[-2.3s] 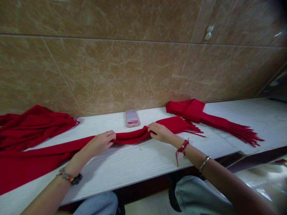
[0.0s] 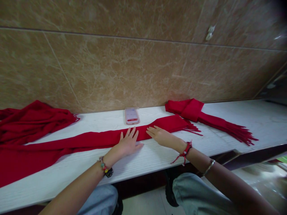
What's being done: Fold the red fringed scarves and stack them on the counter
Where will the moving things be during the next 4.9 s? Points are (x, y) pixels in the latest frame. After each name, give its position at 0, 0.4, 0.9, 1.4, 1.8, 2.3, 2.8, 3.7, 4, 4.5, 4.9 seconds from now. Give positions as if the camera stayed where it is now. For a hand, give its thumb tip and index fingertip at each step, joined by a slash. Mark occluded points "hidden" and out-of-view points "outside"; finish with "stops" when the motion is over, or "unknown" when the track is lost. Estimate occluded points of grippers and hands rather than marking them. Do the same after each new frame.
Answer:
red fringed scarf: (111, 138) (110, 138) (104, 139) (105, 139) (112, 138) (106, 140) (98, 142) (96, 146) stops
left hand: (142, 144)/(138, 132) (138, 145)/(131, 133) (130, 146)/(123, 134) (133, 142)/(122, 133) (117, 146)/(114, 134) (102, 151)/(101, 138) unknown
right hand: (152, 137)/(146, 133) (146, 144)/(145, 132) (142, 139)/(143, 128) (174, 123)/(170, 120) (148, 128)/(143, 119) (128, 146)/(124, 135) (114, 148)/(110, 142) (130, 141)/(119, 142) (131, 140)/(119, 139) (131, 141)/(120, 142) (135, 140)/(120, 143)

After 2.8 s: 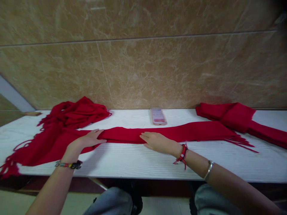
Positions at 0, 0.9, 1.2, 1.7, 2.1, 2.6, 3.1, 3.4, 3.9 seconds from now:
red fringed scarf: (130, 136) (127, 139) (128, 139) (127, 139) (128, 140) (127, 139) (123, 137) (124, 137) (124, 135)
right hand: (145, 144)/(140, 138) (159, 140)/(147, 139) (160, 139)/(149, 137) (160, 141)/(149, 140) (164, 140)/(149, 141) (170, 138)/(154, 136) (171, 136)/(158, 134) (178, 133)/(166, 129) (180, 137)/(168, 133)

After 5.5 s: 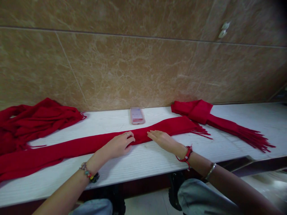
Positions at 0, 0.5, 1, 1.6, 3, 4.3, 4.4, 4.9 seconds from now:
left hand: (132, 146)/(136, 143) (134, 146)/(132, 136) (135, 141)/(137, 134) (135, 140)/(134, 131) (127, 141)/(124, 131) (110, 142)/(99, 136) (113, 142)/(108, 133) (113, 144)/(113, 134)
right hand: (154, 138)/(148, 136) (155, 138)/(146, 135) (147, 141)/(143, 131) (183, 126)/(178, 124) (169, 124)/(167, 117) (137, 146)/(134, 136) (137, 146)/(134, 136) (121, 148)/(120, 135)

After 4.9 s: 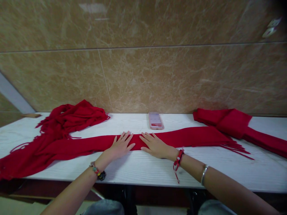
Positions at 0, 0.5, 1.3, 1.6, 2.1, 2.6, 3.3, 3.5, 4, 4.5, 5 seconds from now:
red fringed scarf: (119, 142) (123, 141) (124, 141) (123, 141) (130, 140) (132, 140) (129, 140) (129, 140) (125, 140) (130, 141) (127, 142)
left hand: (133, 144)/(132, 135) (115, 142)/(115, 136) (116, 142)/(117, 135) (150, 141)/(146, 132) (174, 144)/(169, 134) (172, 143)/(169, 135) (168, 142)/(167, 134) (168, 142)/(166, 134) (145, 142)/(146, 134) (128, 138)/(131, 133) (139, 135)/(140, 135)
right hand: (141, 150)/(140, 137) (159, 146)/(159, 133) (199, 135)/(193, 131) (199, 131)/(193, 125) (203, 135)/(196, 131) (200, 129)/(196, 120) (210, 134)/(204, 127) (210, 130)/(205, 122) (170, 147)/(166, 137) (150, 150)/(146, 143) (149, 150)/(141, 146)

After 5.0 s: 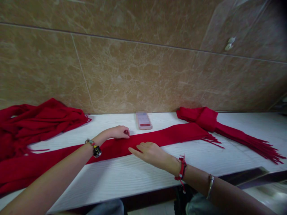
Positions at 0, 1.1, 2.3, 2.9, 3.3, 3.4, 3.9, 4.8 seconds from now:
red fringed scarf: (114, 148) (119, 143) (163, 138) (149, 138) (141, 136) (139, 136) (142, 141) (144, 143)
left hand: (128, 138)/(129, 138) (136, 128)/(135, 129) (194, 120)/(194, 119) (173, 141)/(175, 128) (160, 129)/(170, 121) (162, 128)/(173, 120) (169, 142)/(175, 130) (179, 133)/(183, 120)
right hand: (140, 154)/(131, 151) (140, 144)/(138, 143) (209, 130)/(201, 125) (207, 128)/(201, 124) (210, 126)/(202, 122) (212, 125)/(204, 121) (209, 130)/(199, 123) (207, 129)/(196, 125)

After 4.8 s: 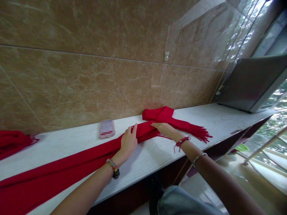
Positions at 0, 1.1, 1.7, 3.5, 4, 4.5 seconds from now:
left hand: (135, 137)/(137, 124) (144, 133)/(143, 126) (140, 132)/(138, 124) (16, 172)/(29, 158) outside/(25, 175) (2, 194)/(18, 189)
right hand: (159, 128)/(151, 126) (149, 130)/(147, 125) (144, 128)/(143, 121) (112, 151)/(102, 151) (114, 152)/(105, 152) (116, 154)/(105, 155)

